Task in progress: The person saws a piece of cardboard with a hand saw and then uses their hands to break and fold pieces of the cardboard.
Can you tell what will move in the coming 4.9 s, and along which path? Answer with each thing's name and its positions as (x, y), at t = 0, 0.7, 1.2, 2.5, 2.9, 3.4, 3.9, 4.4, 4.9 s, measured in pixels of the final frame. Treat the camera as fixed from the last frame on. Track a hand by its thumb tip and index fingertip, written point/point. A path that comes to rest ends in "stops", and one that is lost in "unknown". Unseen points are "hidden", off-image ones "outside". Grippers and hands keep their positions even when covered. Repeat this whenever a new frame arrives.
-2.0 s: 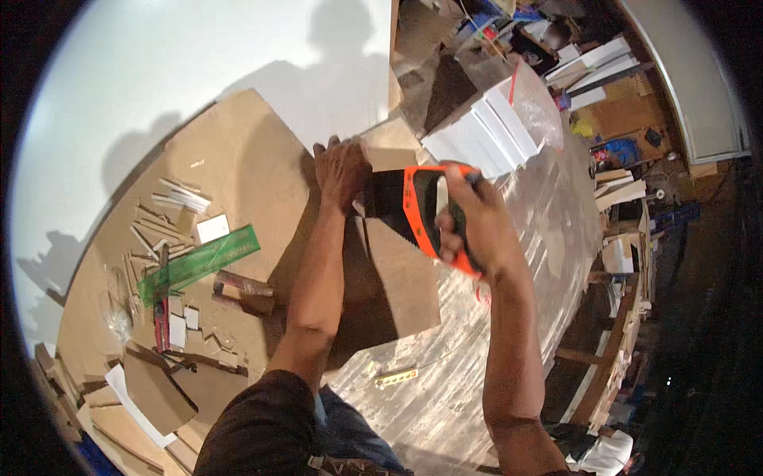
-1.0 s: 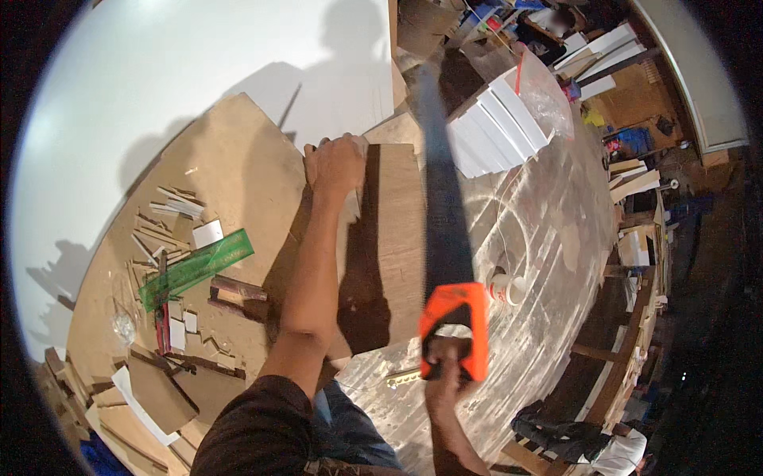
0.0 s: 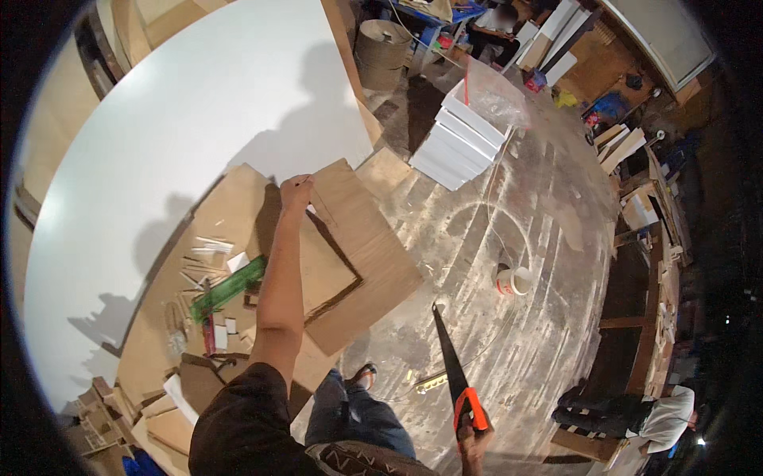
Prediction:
hand saw with orange handle: (457, 378) (497, 316) (526, 319) (510, 307) (420, 292) (479, 262) (531, 265) (536, 271) (488, 256)
large L-shaped brown board: (370, 250) (371, 233) (400, 253) (363, 232) (375, 222) (372, 228) (392, 232) (373, 211) (366, 225)
left hand: (310, 178)/(310, 178) (280, 190)/(281, 189) (392, 161)/(385, 163) (305, 285)/(299, 285) (325, 291)/(306, 277) (341, 274)/(296, 251) (374, 269)/(373, 252) (315, 232)/(309, 222) (316, 245)/(307, 234)
right hand: (465, 415)/(472, 407) (510, 341)/(510, 337) (535, 337)/(533, 336) (524, 343)/(521, 337) (475, 321)/(468, 340) (520, 299)/(512, 317) (561, 306)/(550, 323) (562, 317)/(550, 332) (531, 303)/(523, 321)

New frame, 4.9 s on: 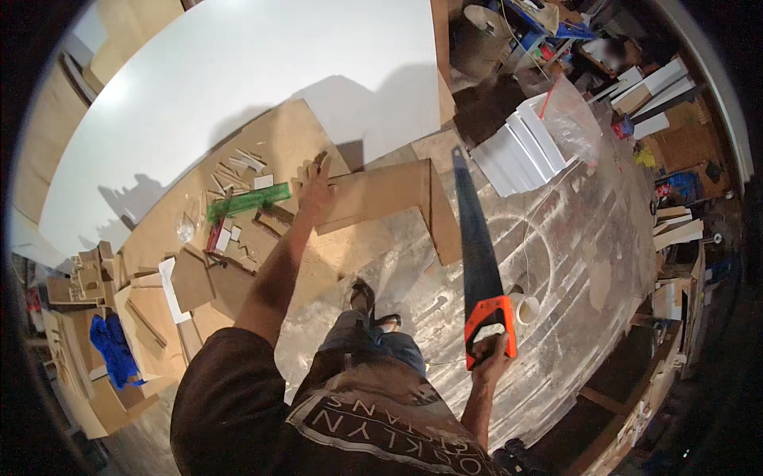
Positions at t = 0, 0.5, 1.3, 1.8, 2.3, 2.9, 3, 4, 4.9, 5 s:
hand saw with orange handle: (482, 264) (450, 243) (465, 257) (465, 267) (399, 240) (262, 165) (261, 165) (257, 160) stops
large L-shaped brown board: (387, 190) (378, 193) (370, 217) (370, 217) (332, 247) (288, 265) (289, 264) (309, 260) (315, 254) (308, 265)
house-shaped brown board piece: (231, 287) (231, 287) (231, 287) (231, 287) (231, 287) (231, 287) (231, 287) (222, 289) (263, 308) (279, 299)
left hand: (334, 192)/(330, 180) (328, 205)/(318, 188) (342, 243)/(302, 239) (350, 252)/(325, 223) (321, 287)/(303, 246) (305, 298)/(281, 271) (305, 299)/(281, 274) (252, 285)/(221, 312) (272, 338)/(271, 337) (276, 325)/(278, 323)
right hand: (506, 330)/(490, 344) (493, 307)/(481, 323) (511, 311)/(503, 321) (517, 317)/(508, 330) (486, 275)/(467, 303) (317, 146)/(310, 162) (316, 144)/(309, 160) (369, 226)/(387, 186) (354, 227)/(354, 196) (321, 261)/(318, 250)

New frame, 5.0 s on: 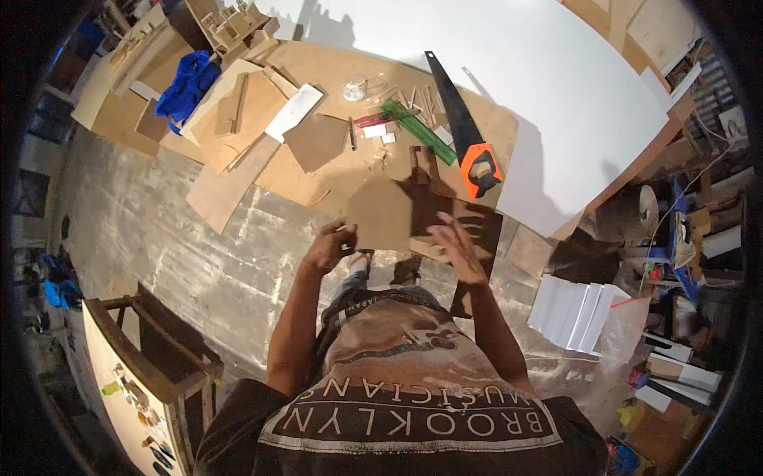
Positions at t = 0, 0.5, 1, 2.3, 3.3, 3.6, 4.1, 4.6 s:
house-shaped brown board piece: (380, 214) (404, 195) (407, 191) (392, 179) (401, 184) (397, 179) (388, 179) (392, 175)
left hand: (351, 224)/(353, 225) (368, 220)/(367, 211) (375, 219)/(375, 213) (369, 222)/(371, 218) (374, 215)/(374, 207) (378, 211)/(382, 163) (375, 204)/(386, 168) (378, 204)/(385, 164)
right hand: (437, 231)/(437, 221) (420, 206)/(422, 198) (420, 201)/(423, 192) (372, 183)/(388, 183) (401, 187)/(412, 187) (389, 187)/(403, 186) (377, 184)/(391, 193) (381, 186)/(395, 193)

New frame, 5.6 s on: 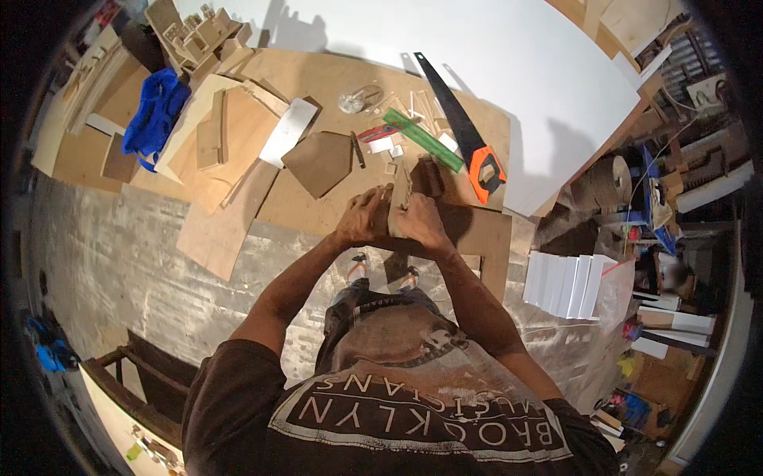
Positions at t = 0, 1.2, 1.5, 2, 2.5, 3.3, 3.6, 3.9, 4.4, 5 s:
house-shaped brown board piece: (401, 196) (400, 197) (404, 201) (401, 201) (400, 202) (401, 201) (408, 192) (412, 200) (458, 215) (455, 215)
left hand: (392, 238)/(388, 188) (386, 242)/(385, 226) (389, 254)/(383, 236) (391, 249)/(386, 234) (390, 251)/(386, 240) (386, 257)/(382, 251) (389, 238)/(383, 230) stops
right hand: (394, 210)/(408, 211) (400, 207)/(410, 205) (402, 208)/(414, 205) (397, 206)/(409, 203) (399, 207)/(411, 204) (396, 206)/(408, 206) (383, 206)/(396, 205) (407, 206)/(414, 202) (465, 223)/(465, 218) (461, 218)/(463, 215)

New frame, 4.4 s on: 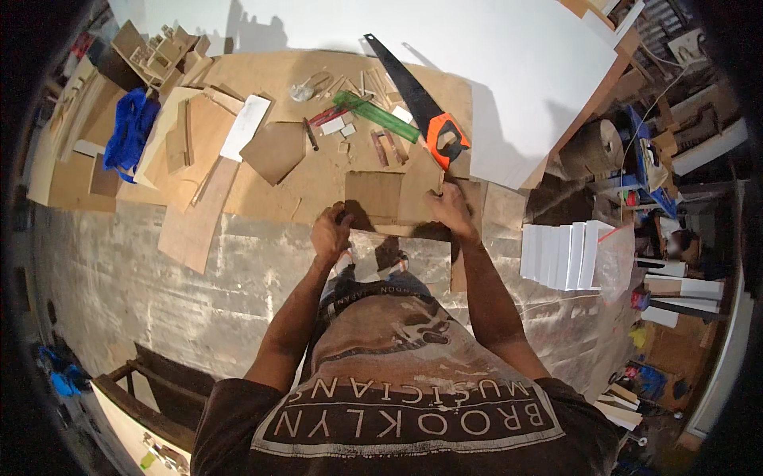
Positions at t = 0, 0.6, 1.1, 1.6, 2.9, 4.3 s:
house-shaped brown board piece: (418, 187) (415, 186) (420, 186) (422, 186) (419, 174) (386, 180)
left hand: (352, 218)/(344, 209) (350, 218)/(342, 209) (352, 217)/(344, 208) (350, 219)/(342, 209) (350, 216)/(343, 208) (396, 218)/(389, 222)
right hand: (425, 193)/(427, 190) (420, 189)/(424, 186) (426, 189)/(432, 186) (438, 191)/(441, 187) (402, 187)/(415, 179) (403, 167)/(395, 169)

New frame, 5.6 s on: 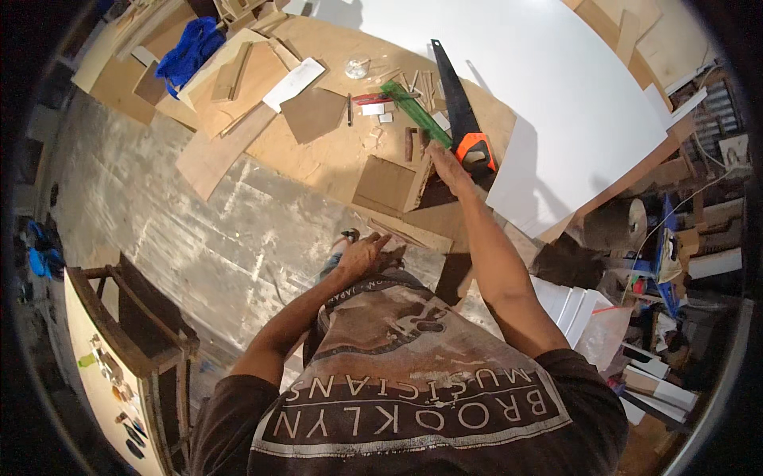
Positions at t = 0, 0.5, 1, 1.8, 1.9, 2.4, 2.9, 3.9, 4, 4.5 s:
house-shaped brown board piece: (420, 181) (414, 182) (412, 182) (427, 191) (391, 191) (381, 180) (387, 176) stops
left hand: (383, 260)/(388, 235) (393, 254)/(396, 216) (391, 253)/(395, 215) (363, 218)/(363, 216) (366, 197)/(363, 193) (368, 186)/(350, 179) (373, 183)/(356, 176) (368, 193)/(360, 179) (367, 194)/(359, 179) (361, 198)/(360, 194)
right hand: (428, 149)/(427, 142) (422, 144)/(426, 138) (420, 145)/(421, 136) (444, 169)/(442, 153) (407, 175)/(406, 159) (405, 227)/(420, 192) (399, 219)/(415, 191) (399, 218)/(418, 180) stops

